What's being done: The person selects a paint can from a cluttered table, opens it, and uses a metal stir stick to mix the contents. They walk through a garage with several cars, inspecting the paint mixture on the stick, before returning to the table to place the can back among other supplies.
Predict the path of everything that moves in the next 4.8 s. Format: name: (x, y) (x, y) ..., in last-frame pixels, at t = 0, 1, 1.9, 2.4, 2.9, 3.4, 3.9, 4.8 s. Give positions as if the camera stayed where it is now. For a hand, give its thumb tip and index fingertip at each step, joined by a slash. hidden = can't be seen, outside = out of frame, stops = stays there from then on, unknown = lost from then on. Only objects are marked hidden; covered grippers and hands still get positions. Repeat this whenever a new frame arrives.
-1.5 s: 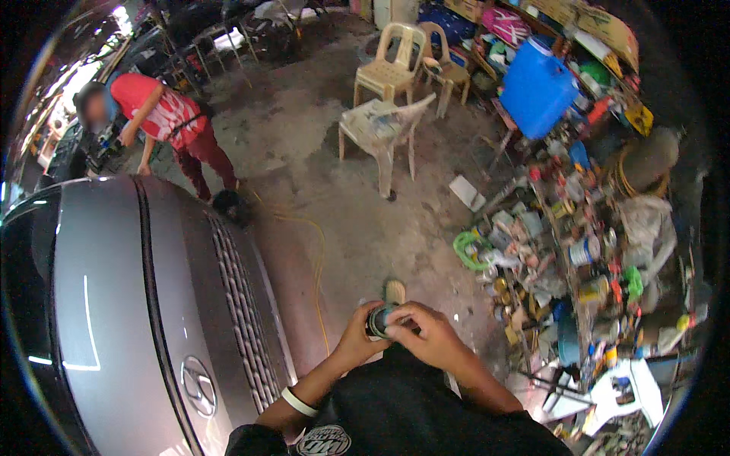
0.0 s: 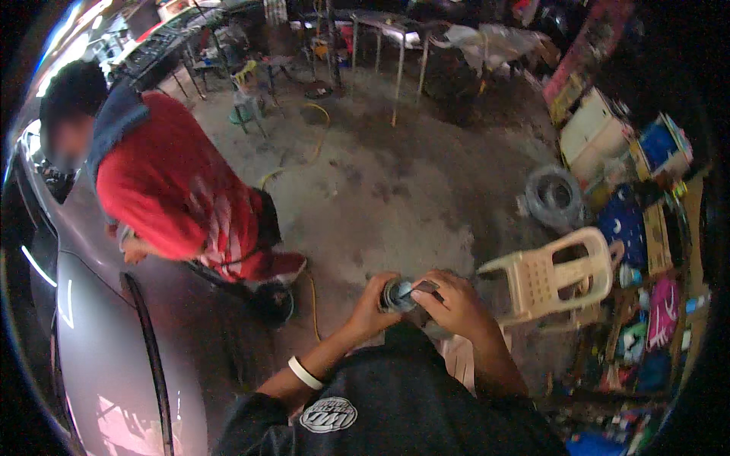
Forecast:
small open paint can: (398, 295) (296, 98) (214, 83) (169, 94) (144, 103) (129, 113) (109, 124) (97, 123)
flat metal stir stick: (422, 288) (295, 69) (204, 62) (159, 79) (135, 89) (119, 100) (103, 114) (92, 115)
left hand: (401, 313)/(394, 276) (306, 101)/(292, 93) (221, 81)/(209, 84) (174, 92)/(165, 95) (149, 101)/(140, 104) (133, 110)/(126, 114) (112, 121)/(108, 124) (100, 121)/(97, 123)
right hand: (418, 294)/(418, 285) (294, 71)/(292, 68) (205, 61)/(203, 63) (160, 77)/(159, 78) (136, 88)/(135, 89) (120, 99)/(119, 101) (103, 113)/(103, 115) (92, 115)/(92, 116)

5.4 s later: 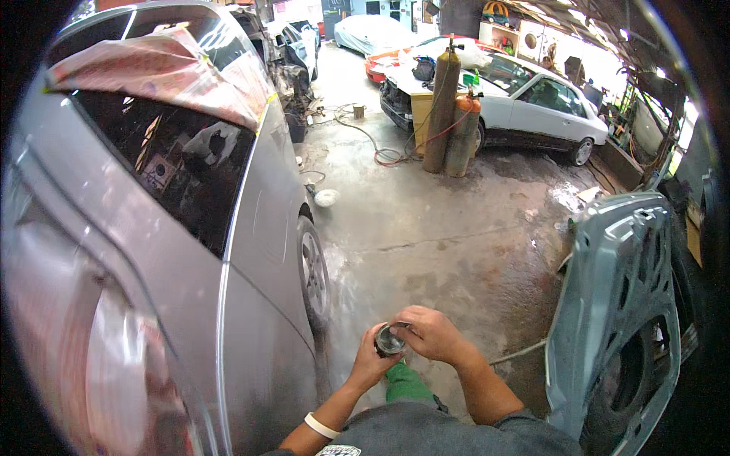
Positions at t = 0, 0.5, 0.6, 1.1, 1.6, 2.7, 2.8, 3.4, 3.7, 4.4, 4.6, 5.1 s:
small open paint can: (388, 341) (377, 209) (379, 191) (365, 130) (366, 106) (358, 79) (356, 77) (351, 67) (347, 67) (342, 63) stops
flat metal stir stick: (398, 327) (381, 180) (382, 158) (368, 110) (370, 90) (366, 69) (362, 65) (353, 58) (348, 65) (342, 61) stops
left hand: (405, 354)/(386, 325) (389, 218)/(376, 199) (389, 200)/(376, 183) (370, 135)/(365, 125) (369, 109)/(364, 103) (360, 80)/(358, 78) (359, 78)/(356, 75) (354, 68)/(351, 66) (351, 67)/(347, 67) (344, 63)/(341, 62) (346, 62)/(342, 61) (345, 57)/(342, 58)
right hand: (397, 333)/(397, 327) (383, 182)/(382, 179) (382, 160)/(382, 158) (367, 110)/(367, 109) (369, 90)/(369, 90) (368, 67)/(368, 68) (362, 65)/(362, 66) (353, 58)/(354, 58) (353, 46)/(352, 44) (343, 36)/(343, 36) (353, 42)/(352, 43) (353, 58)/(353, 60)

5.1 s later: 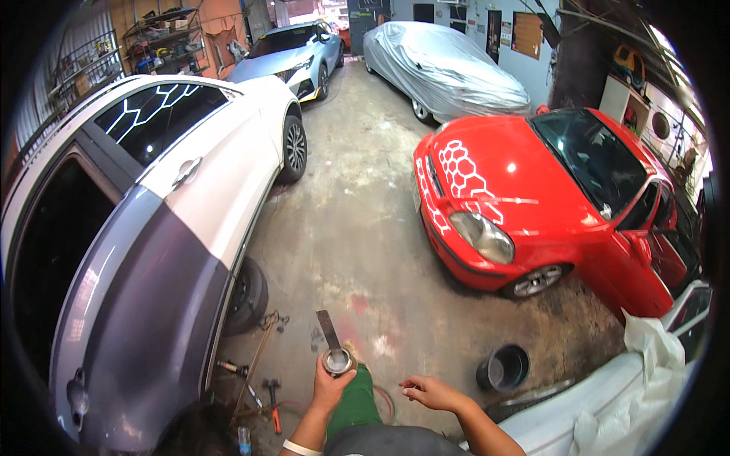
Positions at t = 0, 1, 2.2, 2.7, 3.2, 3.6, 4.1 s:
small open paint can: (338, 363) (347, 129) (364, 73) (359, 67) (354, 57) (357, 52) (352, 50)
flat metal stir stick: (330, 335) (344, 121) (364, 70) (358, 65) (353, 55) (356, 51) (352, 42)
left hand: (355, 373)/(336, 353) (356, 131)/(347, 129) (368, 73)/(363, 73) (362, 67)/(357, 68) (357, 57)/(353, 56) (360, 52)/(356, 52) (354, 50)/(351, 50)
right hand: (404, 393)/(402, 387) (420, 214)/(425, 220) (390, 105)/(392, 114) (385, 94)/(388, 98) (377, 79)/(380, 83) (365, 50)/(366, 52) (352, 42)/(352, 43)

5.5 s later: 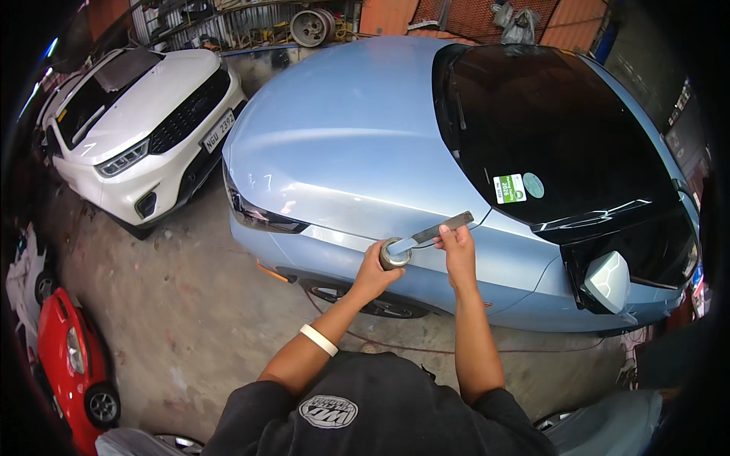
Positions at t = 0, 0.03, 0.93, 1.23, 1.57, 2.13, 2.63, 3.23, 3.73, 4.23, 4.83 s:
small open paint can: (394, 254) (394, 253) (400, 244) (402, 242) (401, 240) (398, 241) (353, 287) (221, 353) (151, 362) (107, 329) (77, 298)
flat metal stir stick: (431, 233) (431, 232) (438, 228) (440, 227) (437, 225) (437, 225) (364, 273) (200, 345) (126, 356) (86, 321) (61, 289)
left hand: (402, 271)/(390, 243) (403, 269)/(391, 242) (409, 260)/(400, 237) (408, 259)/(397, 232) (407, 257)/(396, 233) (404, 259)/(392, 233) (357, 301)/(345, 270) (232, 361)/(207, 344) (159, 366)/(141, 357) (112, 329)/(102, 325) (80, 297)/(74, 295)
right hand: (441, 227)/(439, 227) (443, 225)/(441, 226) (455, 223)/(453, 223) (457, 220)/(456, 219) (456, 219)/(455, 218) (454, 218)/(453, 219) (364, 272)/(364, 267) (203, 350)/(199, 348) (127, 358)/(125, 356) (86, 323)/(86, 322) (61, 290)/(61, 290)

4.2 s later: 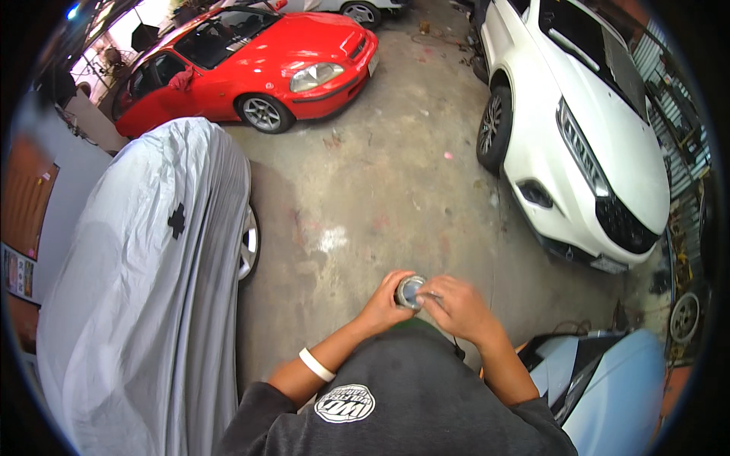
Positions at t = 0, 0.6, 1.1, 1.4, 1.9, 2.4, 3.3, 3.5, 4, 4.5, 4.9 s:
small open paint can: (411, 293) (415, 135) (425, 73) (429, 48) (427, 23) (434, 12) outside outside outside outside outside
flat metal stir stick: (427, 295) (424, 108) (433, 49) (436, 28) (431, 9) outside outside stops
left hand: (415, 311)/(413, 274) (421, 146)/(416, 125) (426, 78)/(425, 67) (432, 52)/(429, 43) (429, 26)/(428, 21) (435, 14)/(434, 11) outside outside outside outside outside
right hand: (424, 298)/(423, 292) (423, 109)/(423, 109) (432, 49)/(432, 50) (436, 28)/(435, 29) (431, 9)/(431, 10) outside/(436, 0) outside outside outside stops

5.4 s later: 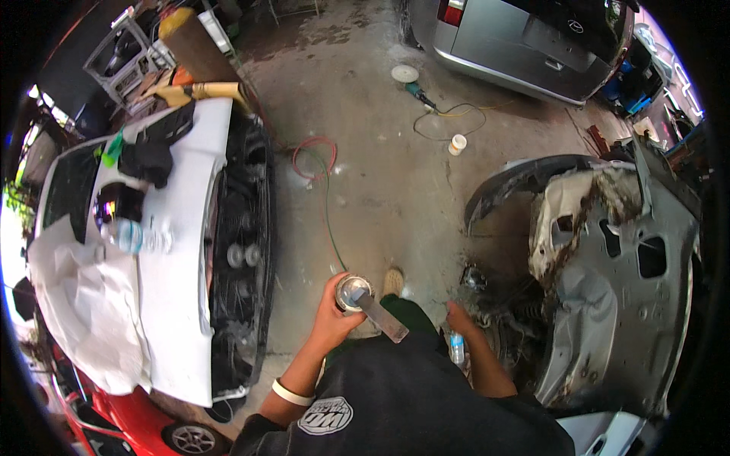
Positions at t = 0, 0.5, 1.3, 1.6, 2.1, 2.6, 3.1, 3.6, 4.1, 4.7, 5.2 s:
small open paint can: (354, 294) (349, 119) (345, 12) outside outside outside outside outside outside outside outside
flat metal stir stick: (380, 316) (373, 130) (358, 15) outside outside outside outside outside outside outside outside
left hand: (364, 313)/(348, 274) (362, 128)/(344, 110) (351, 14)/(343, 10) outside outside outside outside outside outside outside outside
right hand: (444, 316)/(444, 302) (426, 191)/(428, 196) (418, 129)/(423, 136) (408, 72)/(411, 75) (369, 18)/(371, 21) (390, 19)/(391, 21) outside outside outside outside outside

